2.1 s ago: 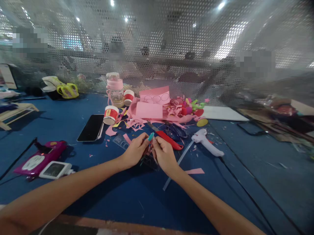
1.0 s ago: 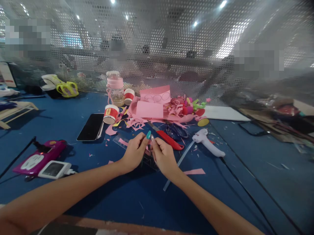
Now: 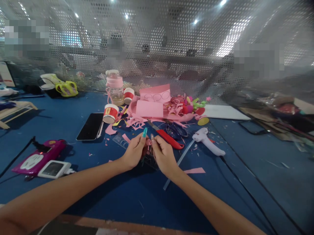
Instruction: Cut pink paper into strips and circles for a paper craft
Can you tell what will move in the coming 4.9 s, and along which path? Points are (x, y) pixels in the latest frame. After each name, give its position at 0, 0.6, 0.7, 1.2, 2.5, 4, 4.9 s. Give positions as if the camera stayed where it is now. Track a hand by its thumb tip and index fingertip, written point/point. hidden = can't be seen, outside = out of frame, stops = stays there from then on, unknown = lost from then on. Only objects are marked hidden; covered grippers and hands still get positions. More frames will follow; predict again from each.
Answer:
left hand: (147, 133)/(148, 143) (150, 135)/(147, 144) (149, 134)/(147, 144) (148, 136)/(145, 144) (147, 138)/(148, 141) (151, 139)/(151, 136) (147, 138)/(143, 148)

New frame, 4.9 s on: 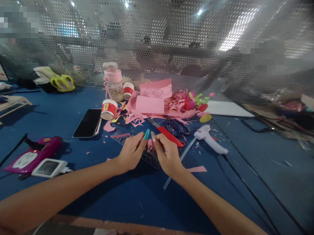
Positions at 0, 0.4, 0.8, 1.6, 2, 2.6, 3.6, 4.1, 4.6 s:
long pink paper strip: (150, 143) (151, 145) (151, 143) (150, 144) (152, 144) (152, 141) (152, 137) (150, 142) (148, 142)
right hand: (153, 138)/(154, 148) (152, 137)/(155, 148) (154, 137)/(154, 147) (152, 141)/(153, 150) (154, 139)/(154, 148) (155, 135)/(157, 146) (159, 132)/(156, 142) (152, 135)/(153, 147) (151, 136)/(155, 149)

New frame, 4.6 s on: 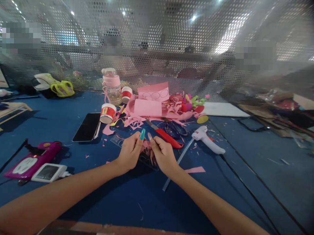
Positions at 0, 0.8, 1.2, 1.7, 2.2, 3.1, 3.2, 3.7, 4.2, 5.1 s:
long pink paper strip: (146, 144) (148, 146) (149, 146) (147, 144) (146, 145) (147, 145) (147, 145) (150, 142) (151, 147) (148, 151)
left hand: (143, 136)/(143, 146) (147, 139)/(142, 147) (145, 138)/(141, 148) (144, 138)/(141, 147) (145, 138)/(141, 149) (144, 137)/(140, 147) (144, 137)/(140, 147) (144, 138)/(141, 148) (148, 140)/(145, 150) (150, 145)/(145, 155)
right hand: (149, 138)/(153, 150) (149, 140)/(154, 152) (150, 139)/(153, 151) (149, 139)/(151, 150) (148, 142)/(151, 151) (149, 140)/(151, 150) (149, 141)/(151, 150) (158, 135)/(153, 146) (155, 142)/(151, 148) (148, 151)/(152, 153)

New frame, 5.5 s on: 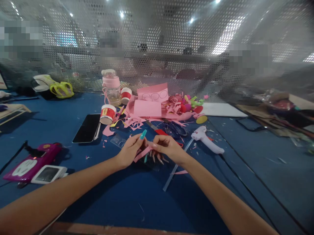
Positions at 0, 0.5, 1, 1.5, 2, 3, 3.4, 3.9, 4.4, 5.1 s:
long pink paper strip: (145, 152) (144, 154) (142, 149) (151, 144) (167, 137) (149, 151) (151, 157) (166, 152) (168, 154) (171, 156)
left hand: (146, 136)/(145, 146) (151, 139)/(146, 144) (146, 135)/(142, 143) (148, 138)/(143, 147) (149, 136)/(146, 146) (151, 137)/(151, 145) (151, 139)/(146, 148) (154, 145)/(145, 149) (150, 149)/(150, 146) (148, 149)/(148, 147)
right hand: (149, 145)/(154, 149) (148, 140)/(154, 146) (148, 146)/(148, 143) (150, 138)/(151, 146) (160, 128)/(154, 144) (148, 137)/(152, 147) (148, 140)/(151, 147) (145, 151)/(151, 150) (150, 140)/(151, 149) (150, 139)/(151, 150)

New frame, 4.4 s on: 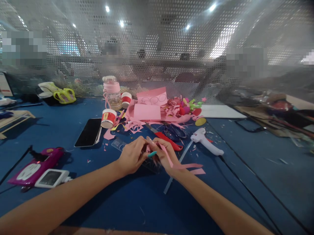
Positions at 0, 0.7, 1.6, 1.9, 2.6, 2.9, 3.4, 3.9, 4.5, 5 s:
long pink paper strip: (167, 155) (170, 158) (169, 150) (163, 145) (162, 140) (154, 134) (156, 136) (159, 136) (159, 137) (148, 140)
left hand: (149, 152)/(149, 148) (148, 151)/(147, 149) (145, 143)/(145, 151) (145, 145)/(146, 152) (150, 149)/(146, 149) (151, 150)/(148, 150) (148, 147)/(148, 153) (146, 147)/(145, 154) (147, 145)/(147, 152) (148, 151)/(144, 154)

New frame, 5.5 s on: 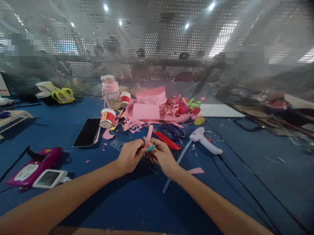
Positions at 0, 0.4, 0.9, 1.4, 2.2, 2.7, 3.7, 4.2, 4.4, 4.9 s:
long pink paper strip: (149, 138) (154, 138) (156, 139) (157, 140) (156, 140) (156, 141) (149, 143) (151, 142) stops
left hand: (147, 146)/(144, 152) (148, 144)/(144, 154) (147, 143)/(143, 152) (150, 152)/(146, 148) (147, 150)/(146, 152) (145, 147)/(144, 153) (149, 152)/(143, 147) (148, 150)/(147, 150) (149, 151)/(146, 151) (150, 153)/(146, 154)

